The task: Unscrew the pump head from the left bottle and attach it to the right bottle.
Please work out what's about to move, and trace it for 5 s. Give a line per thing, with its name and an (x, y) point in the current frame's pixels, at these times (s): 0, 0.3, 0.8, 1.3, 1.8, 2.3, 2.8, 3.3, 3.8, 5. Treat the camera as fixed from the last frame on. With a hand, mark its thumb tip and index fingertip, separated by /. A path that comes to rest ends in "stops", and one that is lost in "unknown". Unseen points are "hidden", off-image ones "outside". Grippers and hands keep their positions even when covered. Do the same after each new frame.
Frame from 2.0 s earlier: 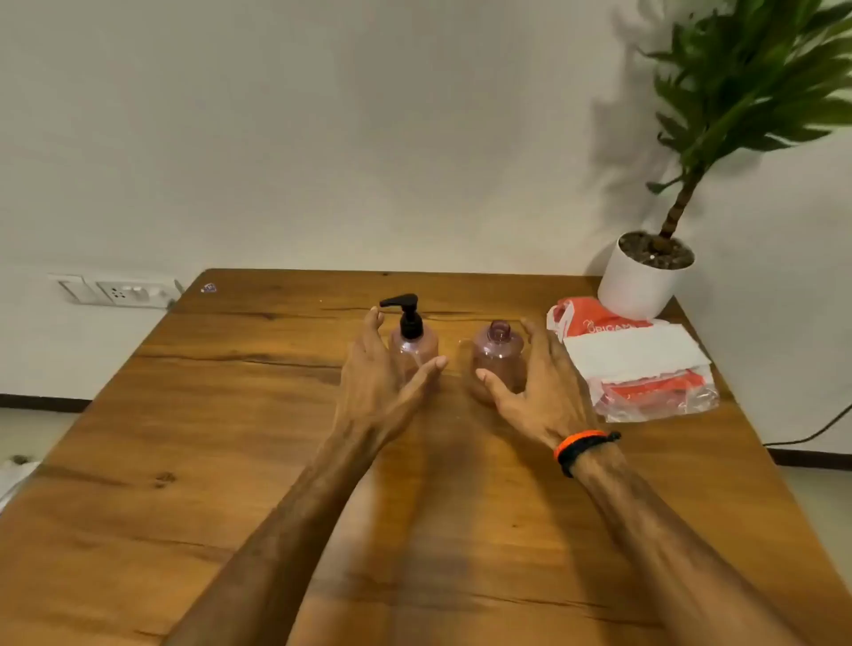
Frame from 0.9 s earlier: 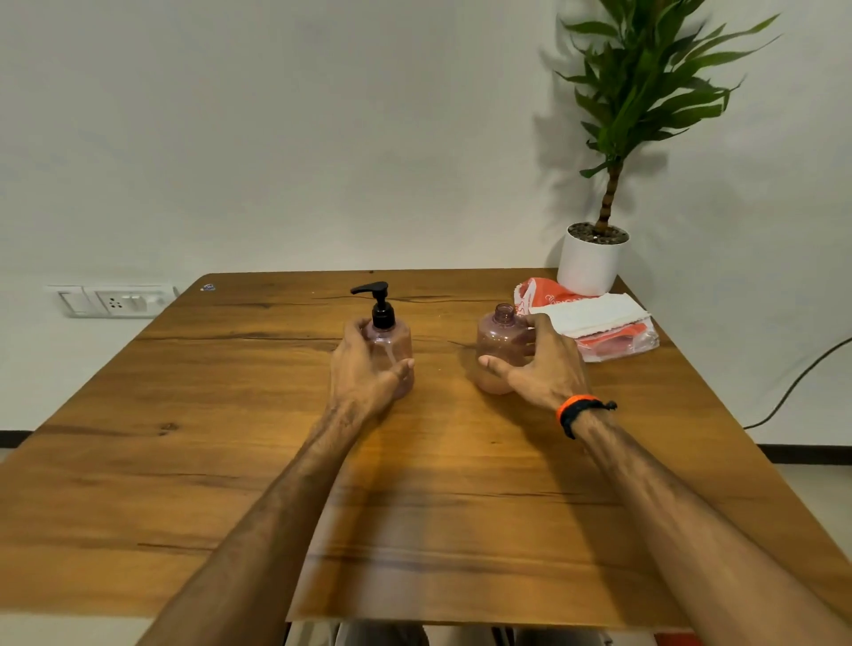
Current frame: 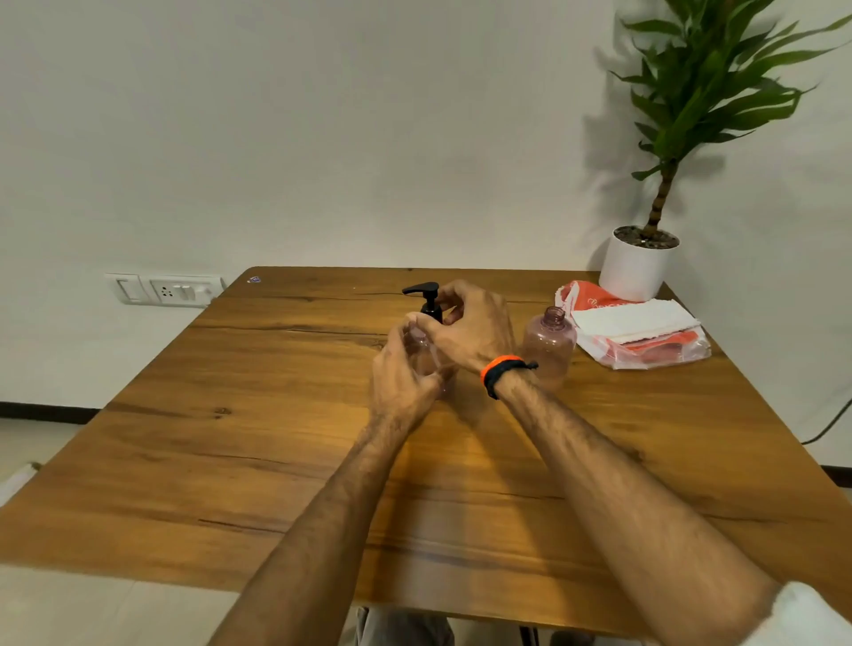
black pump head with tube: (430, 301) (431, 300) (433, 301) (433, 299) (432, 298) (431, 299) (431, 299) (432, 298) (432, 297) (439, 246)
right hand: (408, 311)/(433, 300) (404, 309)/(430, 304) (402, 315)/(427, 299) (406, 310)/(438, 296) (412, 313)/(437, 299) (414, 314)/(430, 299) (415, 320)/(429, 297) (414, 313)/(435, 298) (417, 317)/(433, 294) (424, 262)/(441, 245)

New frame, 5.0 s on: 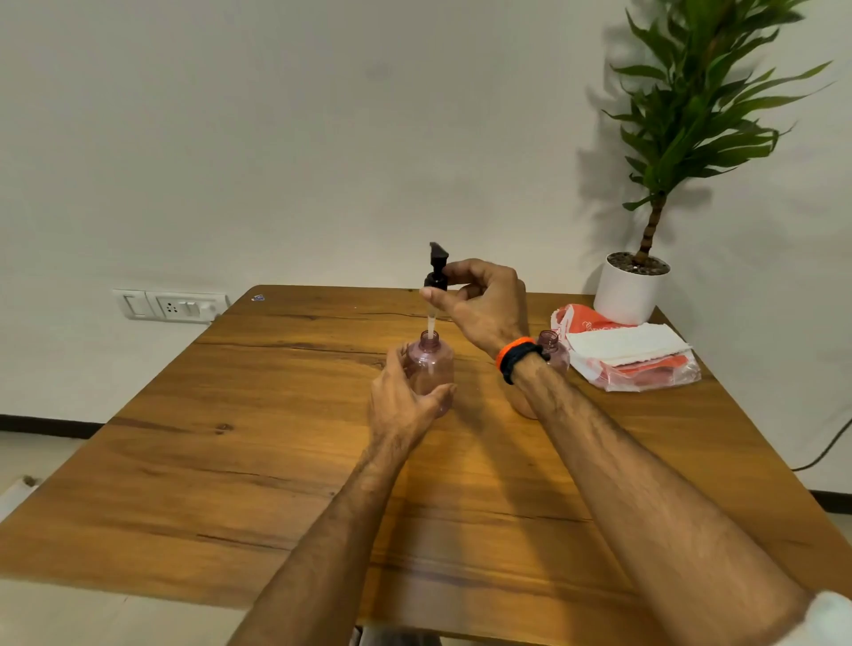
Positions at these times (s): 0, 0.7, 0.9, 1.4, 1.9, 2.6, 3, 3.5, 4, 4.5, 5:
translucent pink bottle: (550, 362) (550, 362) (548, 375) (544, 371) (544, 371) (541, 375) stops
black pump head with tube: (437, 272) (561, 202) (595, 209) (574, 241) (556, 306) (553, 319) stops
left hand: (459, 386)/(414, 349) (553, 345)/(475, 282) (580, 372)/(507, 315) (578, 376)/(529, 342) (576, 378)/(532, 345) (571, 378)/(530, 346) stops
right hand: (422, 287)/(438, 270) (542, 213)/(560, 201) (577, 220)/(596, 208) (560, 250)/(576, 237) (542, 319)/(556, 306) (532, 334)/(556, 322) (532, 341)/(556, 327) (528, 339)/(554, 327) stops

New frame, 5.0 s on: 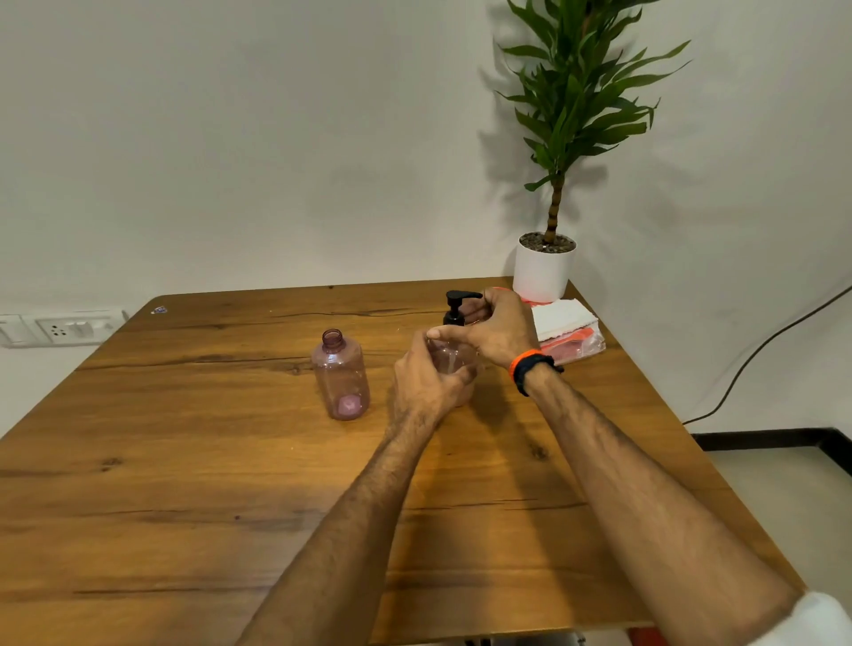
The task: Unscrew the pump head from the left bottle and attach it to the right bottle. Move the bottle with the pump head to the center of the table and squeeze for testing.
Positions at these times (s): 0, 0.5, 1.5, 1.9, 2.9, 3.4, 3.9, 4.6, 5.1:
translucent pink bottle: (453, 365) (452, 365) (453, 364) (454, 362) (454, 363) (451, 366) (453, 366) (444, 346) (444, 346)
black pump head with tube: (455, 308) (456, 309) (453, 308) (453, 308) (453, 309) (453, 310) (452, 312) (443, 294) (443, 294)
left hand: (479, 362)/(439, 335) (481, 362)/(439, 336) (480, 364)/(441, 338) (477, 365)/(439, 336) (479, 361)/(442, 335) (486, 370)/(437, 328) (466, 399)/(425, 359) (422, 403)/(406, 385) (296, 441)/(283, 423)
right hand: (428, 327)/(458, 309) (428, 329)/(458, 312) (431, 332)/(454, 313) (449, 331)/(441, 311) (441, 333)/(448, 308) (445, 337)/(455, 308) (473, 378)/(473, 358) (451, 375)/(447, 366) (325, 392)/(372, 345)

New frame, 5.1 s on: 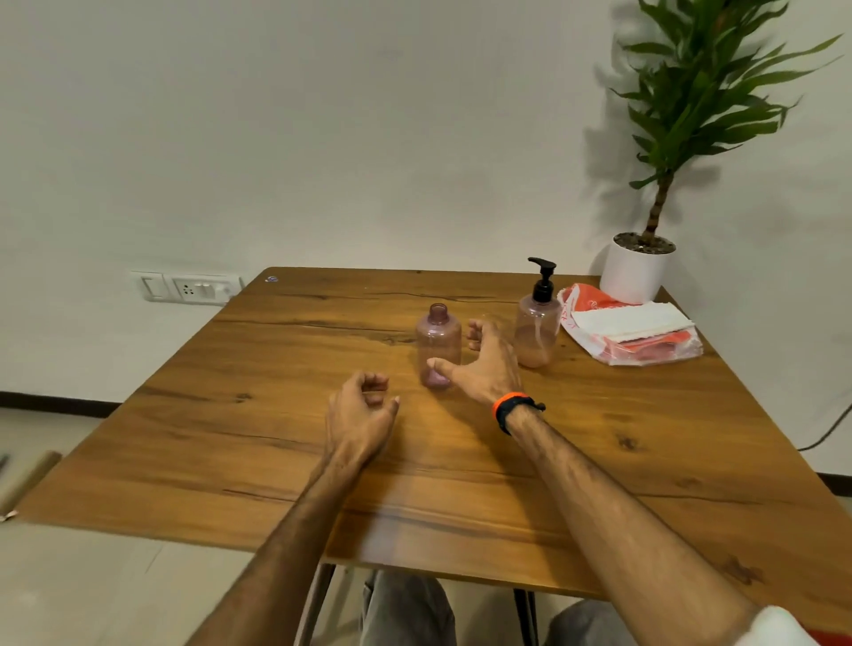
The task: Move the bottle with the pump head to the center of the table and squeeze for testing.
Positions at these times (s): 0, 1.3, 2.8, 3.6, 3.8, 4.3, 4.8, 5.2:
translucent pink bottle: (439, 346) (721, 361) (714, 376) stops
translucent pink bottle: (537, 332) (537, 332) (537, 332) (529, 342) (527, 366) (534, 380) (561, 388) (553, 392)
black pump head with tube: (543, 281) (543, 281) (543, 281) (540, 293) (537, 316) (544, 327) (542, 342) (532, 348)
left hand: (398, 399)/(388, 382) (645, 407)/(630, 391) (484, 362)/(471, 349) (473, 367)/(461, 351) (463, 371)/(452, 357) (443, 386)/(431, 372) (411, 403)/(402, 388) (408, 404)/(400, 392)
right hand: (428, 359)/(470, 323) (689, 361)/(738, 345) (525, 318)/(567, 251) (508, 334)/(539, 263) (505, 358)/(539, 282) (510, 376)/(549, 289) (541, 393)/(532, 312) (531, 394)/(520, 321)

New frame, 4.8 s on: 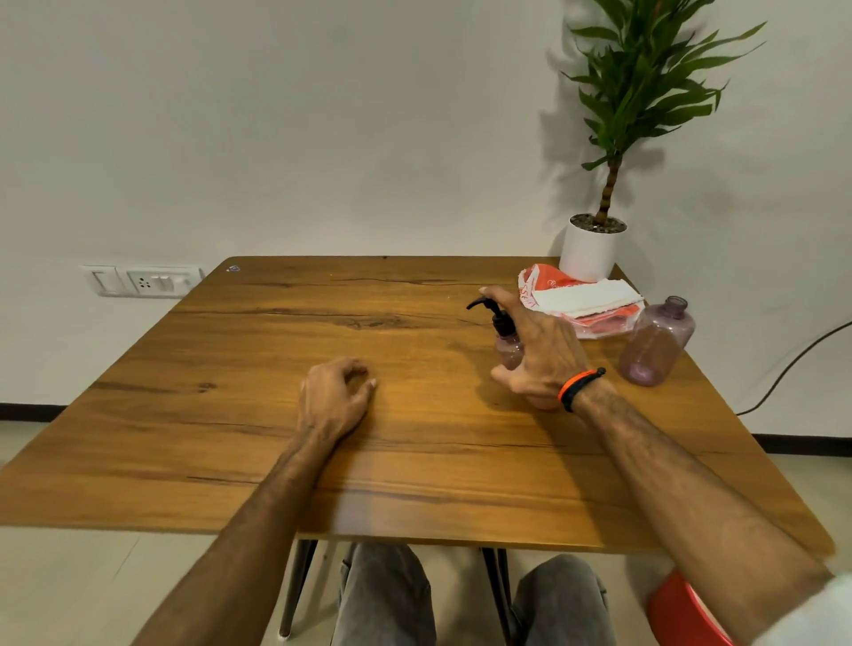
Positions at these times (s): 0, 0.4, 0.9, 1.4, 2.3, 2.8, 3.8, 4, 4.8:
translucent pink bottle: (518, 360) (510, 364) (508, 360) (506, 361) (498, 370) (489, 356) (456, 301) (449, 286) (448, 286)
black pump head with tube: (498, 316) (488, 322) (486, 317) (484, 318) (477, 327) (496, 306) (455, 257) (449, 244) (448, 241)
right hand: (498, 365)/(487, 287) (489, 366)/(476, 296) (487, 360)/(474, 288) (485, 365)/(470, 288) (480, 372)/(463, 292) (459, 347)/(499, 271) (433, 321)/(470, 298) (428, 308)/(462, 285) (510, 358)/(530, 378)

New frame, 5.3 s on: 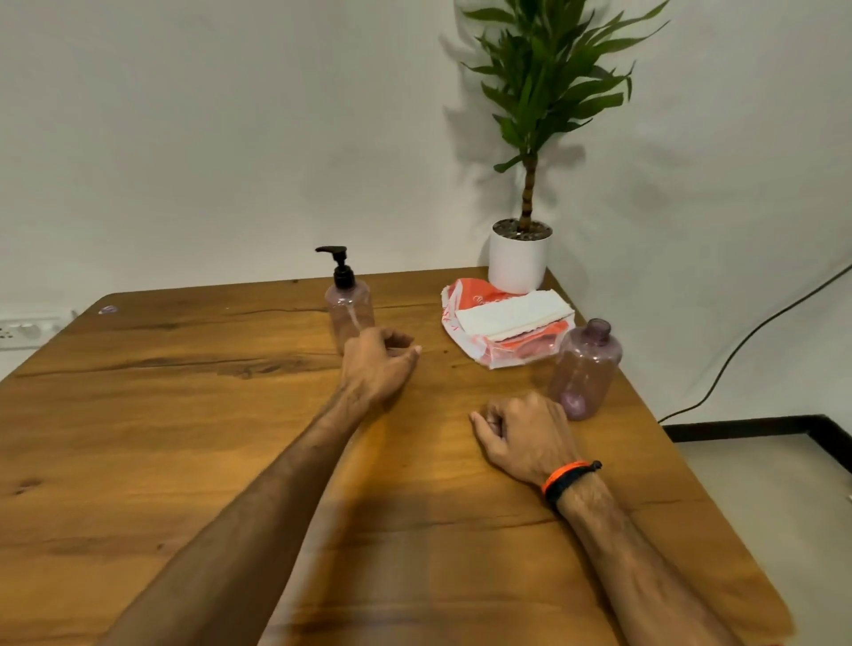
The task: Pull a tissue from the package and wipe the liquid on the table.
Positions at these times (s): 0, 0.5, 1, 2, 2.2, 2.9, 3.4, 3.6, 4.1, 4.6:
white tissue sheet: (514, 314) (514, 314) (514, 312) (502, 289) (496, 282) (409, 357) (333, 421) (310, 429) (316, 408) (283, 397)
left hand: (418, 344)/(410, 335) (473, 308)/(456, 313) (485, 314)/(448, 308) (486, 297)/(468, 300) (476, 298)/(456, 296) (416, 392)/(393, 387) (318, 422)/(305, 418) (294, 431)/(284, 423) (260, 437)/(245, 428) (193, 479)/(186, 471)
right hand: (474, 413)/(506, 435) (476, 407)/(507, 431) (476, 402)/(505, 426) (477, 401)/(509, 427) (477, 403)/(508, 426) (448, 377)/(449, 399) (352, 415)/(352, 412) (316, 420)/(324, 416) (316, 399)/(324, 386) (304, 390)/(312, 392)

